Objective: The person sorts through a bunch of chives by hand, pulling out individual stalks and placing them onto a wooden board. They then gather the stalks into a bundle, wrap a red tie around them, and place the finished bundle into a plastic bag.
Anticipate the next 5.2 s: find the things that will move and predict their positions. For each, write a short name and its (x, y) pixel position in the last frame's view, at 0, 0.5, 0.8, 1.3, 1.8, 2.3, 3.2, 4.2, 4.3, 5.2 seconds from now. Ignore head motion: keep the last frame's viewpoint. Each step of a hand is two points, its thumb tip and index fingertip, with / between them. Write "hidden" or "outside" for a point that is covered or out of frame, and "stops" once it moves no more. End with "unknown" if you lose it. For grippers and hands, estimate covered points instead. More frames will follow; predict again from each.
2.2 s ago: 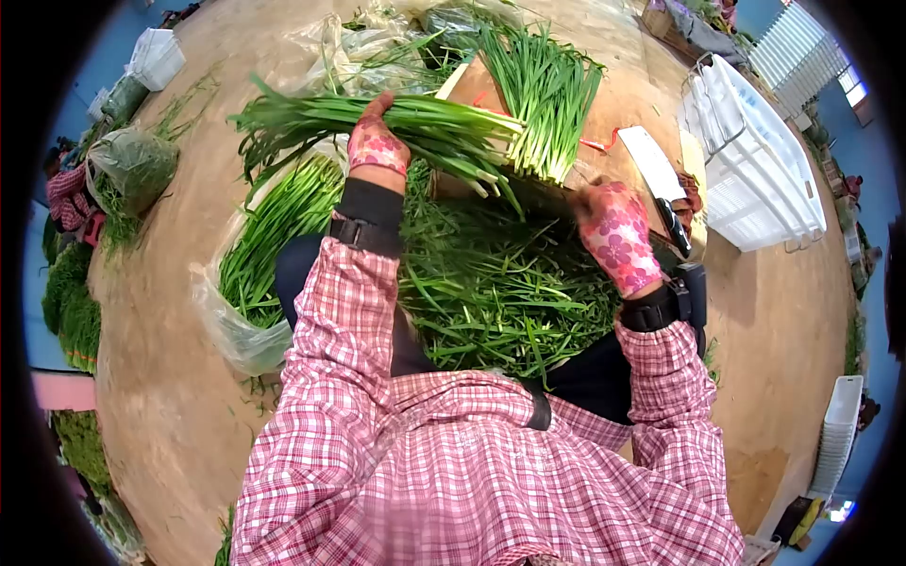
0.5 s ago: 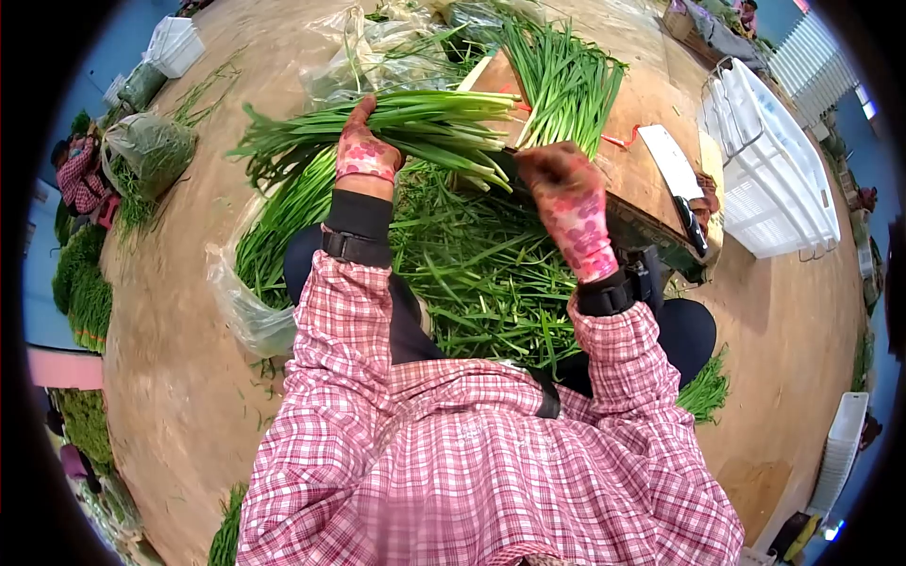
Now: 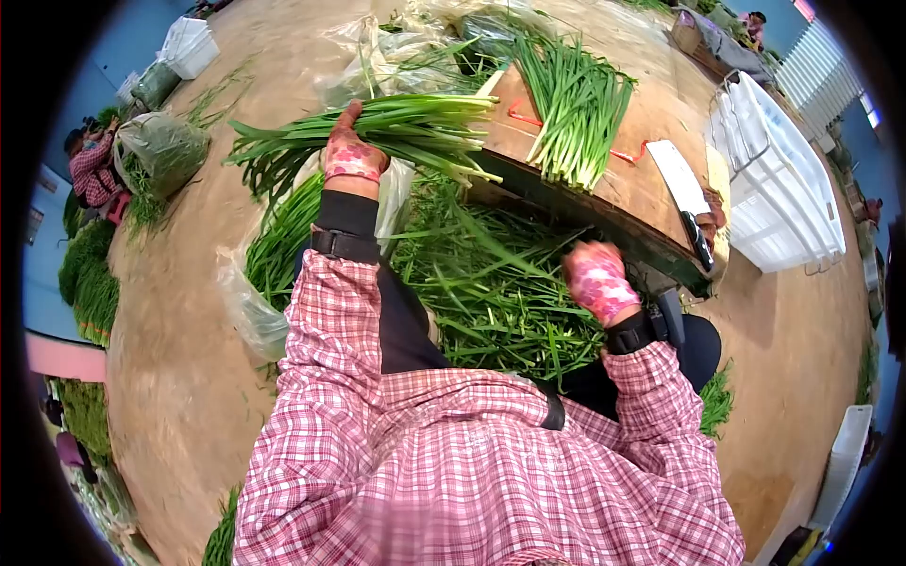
bunch of green chives: (365, 127) (397, 135) (382, 130) (500, 139) (490, 156) (487, 155) (499, 165) (489, 172) (493, 174) (525, 57)
left hand: (365, 113)/(363, 101) (396, 109)/(404, 104) (387, 108)/(396, 105) (481, 168)/(506, 184) (522, 211)/(534, 212) (522, 227)/(523, 219) (486, 187)/(526, 204) (512, 209)/(527, 214) (511, 210)/(526, 217) (534, 101)/(523, 76)
right hand: (569, 268)/(566, 262) (510, 180)/(518, 176) (566, 197)/(601, 156) (514, 210)/(504, 217) (529, 181)/(538, 165) (501, 131)/(499, 128) (537, 210)/(546, 198) (547, 219)/(553, 234) (526, 199)/(531, 228) (522, 89)/(520, 71)

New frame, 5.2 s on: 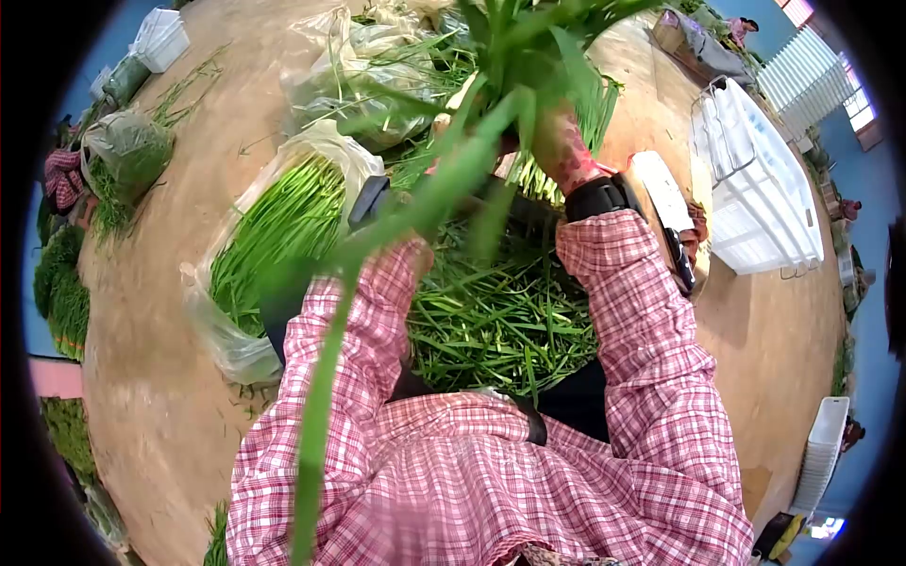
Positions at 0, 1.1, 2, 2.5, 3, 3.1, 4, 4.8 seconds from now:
bunch of green chives: (521, 71) (462, 178) (457, 174) (458, 170) (466, 171) (467, 171) (469, 182) (502, 68)
left hand: (528, 124)/(517, 92) (489, 201)/(526, 193) (479, 220)/(489, 223) (476, 215)/(503, 213) (478, 213)/(506, 203) (469, 199)/(502, 197) (500, 236)/(503, 224) (511, 143)/(504, 102)
right hand: (515, 106)/(513, 84) (535, 237)/(505, 251) (499, 237)/(505, 240) (506, 227)/(503, 229) (532, 263)/(536, 252) (534, 264)/(538, 255) (495, 216)/(502, 226) (495, 101)/(497, 85)

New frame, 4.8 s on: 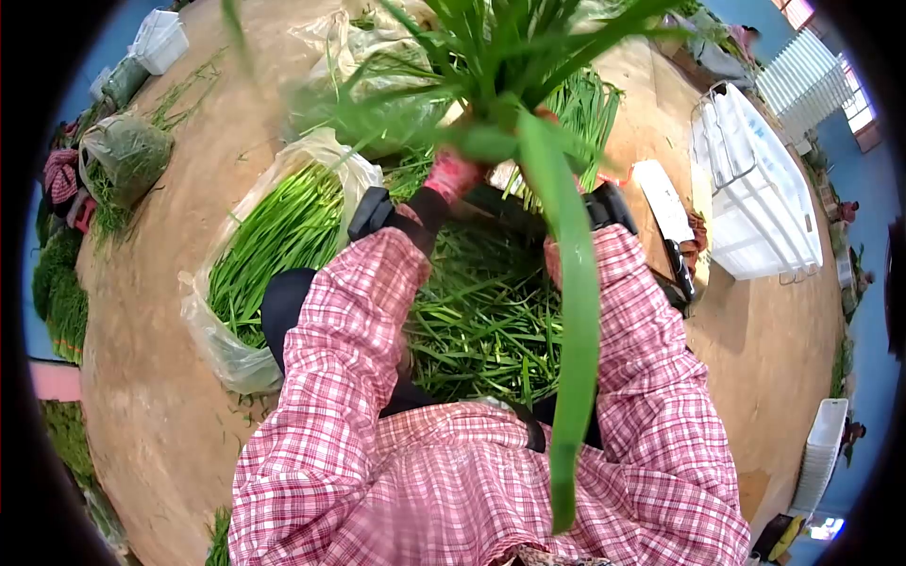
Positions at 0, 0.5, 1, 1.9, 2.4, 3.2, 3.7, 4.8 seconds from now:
bunch of green chives: (503, 78) (431, 121) (412, 147) (595, 140) (596, 128) (603, 144) (606, 138) (596, 138)
left hand: (511, 154)/(504, 113) (481, 151)/(487, 137) (488, 189)/(499, 187) (595, 105)/(574, 86) (599, 181)/(604, 173) (608, 177)/(607, 152) (598, 199)/(589, 188) (597, 173)/(602, 141)
right hand: (496, 113)/(498, 97) (526, 180)/(509, 188) (516, 261)/(535, 259) (587, 173)/(581, 182) (604, 199)/(600, 194) (610, 188)/(604, 192) stops

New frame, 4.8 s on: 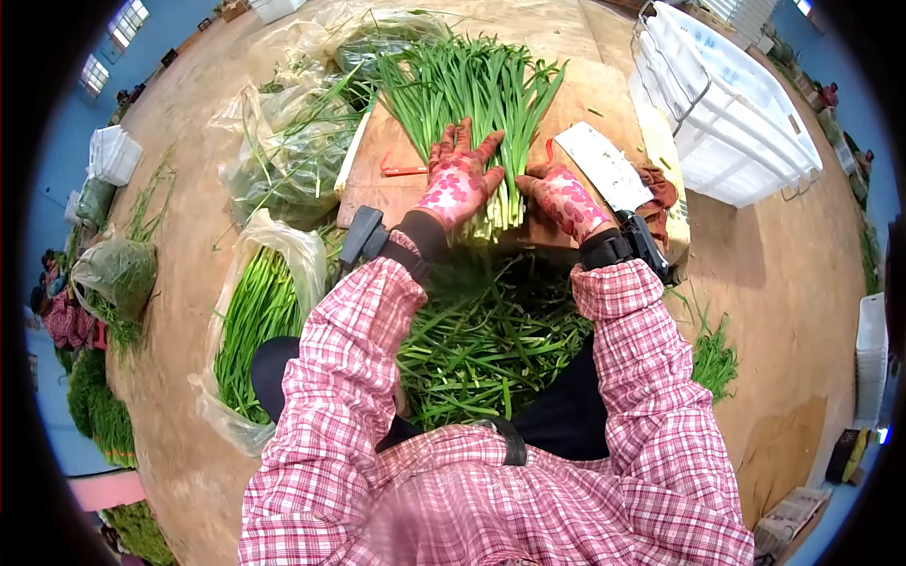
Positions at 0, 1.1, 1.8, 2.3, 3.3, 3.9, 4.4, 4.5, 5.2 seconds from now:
bunch of green chives: (504, 125) (500, 119) (502, 106) stops
thick bunch of green chives: hidden hidden hidden (263, 316) (257, 302) (242, 319) (189, 325) (151, 321) (163, 398)
left hand: (501, 171)/(497, 133) (501, 184)/(460, 144) (234, 308)/(214, 303) (277, 273)/(252, 258) (250, 267)/(238, 254) (237, 288)/(227, 268) (256, 317)/(262, 301) (253, 322)/(255, 308) (164, 398)/(195, 307)
right hand: (517, 184)/(518, 186) (515, 179)/(520, 180) (251, 282)/(258, 277) (281, 227)/(294, 219) (278, 259)/(278, 241) (216, 295)/(219, 265) (191, 271)/(193, 265) (156, 254)/(155, 248) (193, 448)/(185, 439)

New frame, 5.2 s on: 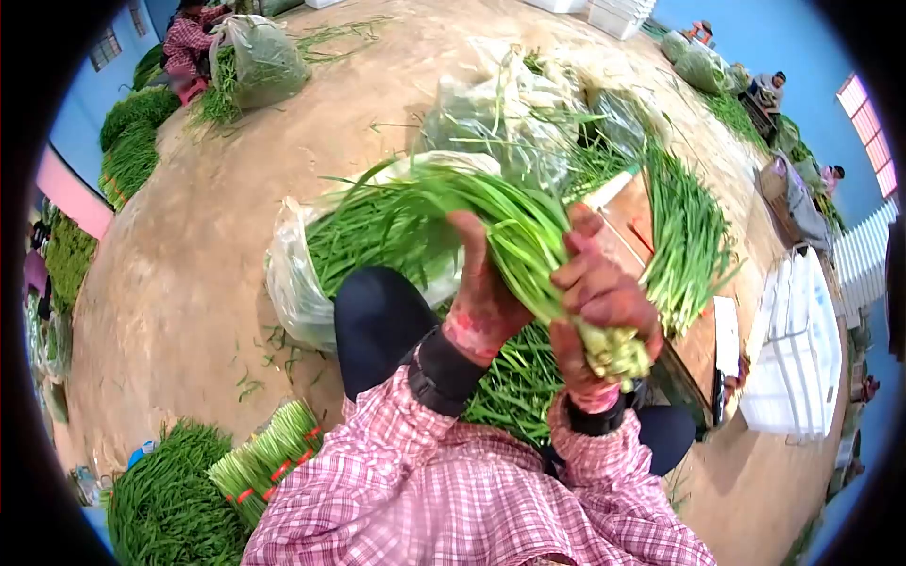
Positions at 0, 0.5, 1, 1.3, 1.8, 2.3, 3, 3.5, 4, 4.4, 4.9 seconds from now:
thick bunch of green chives: (503, 226) (560, 220) (741, 198) (709, 179) (493, 236) (488, 263) (480, 252) (492, 233) (474, 233) (483, 231) (484, 231)
left hand: (449, 216)/(579, 204) (596, 303)/(590, 253) (705, 239)/(706, 198) (684, 199)/(676, 174) (501, 230)/(496, 183) (481, 267)/(480, 224) (455, 205)/(479, 206) (519, 218)/(523, 209) (490, 201)/(500, 195) (488, 201)/(494, 194) (472, 193)/(483, 190)
right hand: (562, 313)/(593, 304) (613, 330)/(649, 269) (709, 191)/(713, 173) (713, 209)/(698, 165) (619, 328)/(626, 323) (631, 324)/(630, 312) (635, 359)/(627, 353) (612, 318)/(619, 295) (582, 354)/(589, 336) (607, 361)/(606, 356) (643, 354)/(641, 350)

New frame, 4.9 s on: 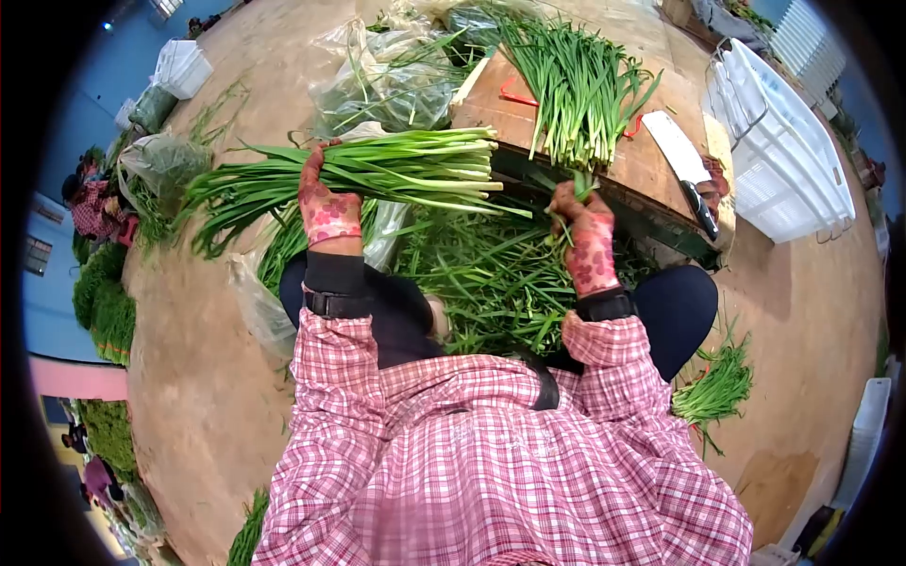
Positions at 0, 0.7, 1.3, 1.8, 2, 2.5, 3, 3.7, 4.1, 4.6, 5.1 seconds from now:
thick bunch of green chives: (340, 170) (319, 186) (299, 218) (314, 250) (313, 249) (312, 232) (322, 239) (332, 246) (321, 251) (321, 264) (314, 252)
left hand: (315, 150)/(324, 142) (279, 177)/(282, 159) (250, 203)/(234, 207) (245, 248)/(226, 250) (254, 246)/(238, 252) (265, 226)/(261, 238) (257, 233)/(254, 247) (278, 260)/(275, 269) (246, 260)/(238, 277) (265, 280)/(261, 292) (246, 261)/(241, 272)
right hand: (558, 190)/(556, 188) (570, 211)/(578, 196) (611, 234)/(616, 235) (464, 233)/(455, 221) (523, 213)/(517, 207) (465, 220)/(458, 216) (476, 258)/(461, 219) (487, 243)/(485, 232) (595, 229)/(594, 227) (544, 221)/(546, 218) (549, 211)/(556, 203)

